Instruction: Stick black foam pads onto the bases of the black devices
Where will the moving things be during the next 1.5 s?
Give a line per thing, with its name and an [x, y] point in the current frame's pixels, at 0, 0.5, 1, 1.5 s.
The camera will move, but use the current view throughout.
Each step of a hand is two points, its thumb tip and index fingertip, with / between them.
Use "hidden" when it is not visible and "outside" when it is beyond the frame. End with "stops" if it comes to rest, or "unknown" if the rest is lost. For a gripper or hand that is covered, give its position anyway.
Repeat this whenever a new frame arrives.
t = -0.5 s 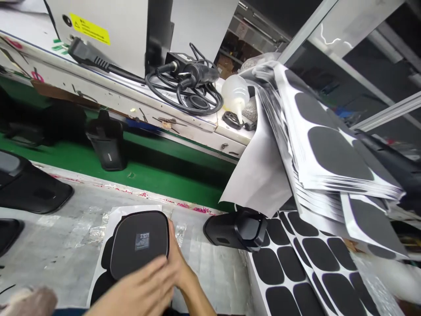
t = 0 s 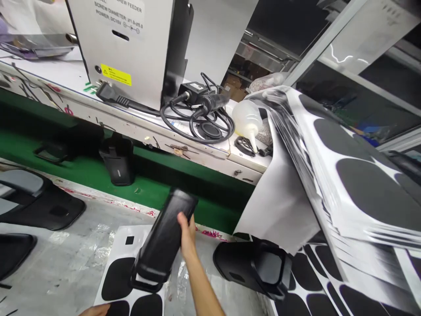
black plastic device with foam-padded base: [164, 240] [190, 185] [185, 185] [185, 185]
right hand: [178, 213]/[181, 207] [186, 189]/[179, 194] [113, 286]/[123, 250] [121, 275]/[122, 253]

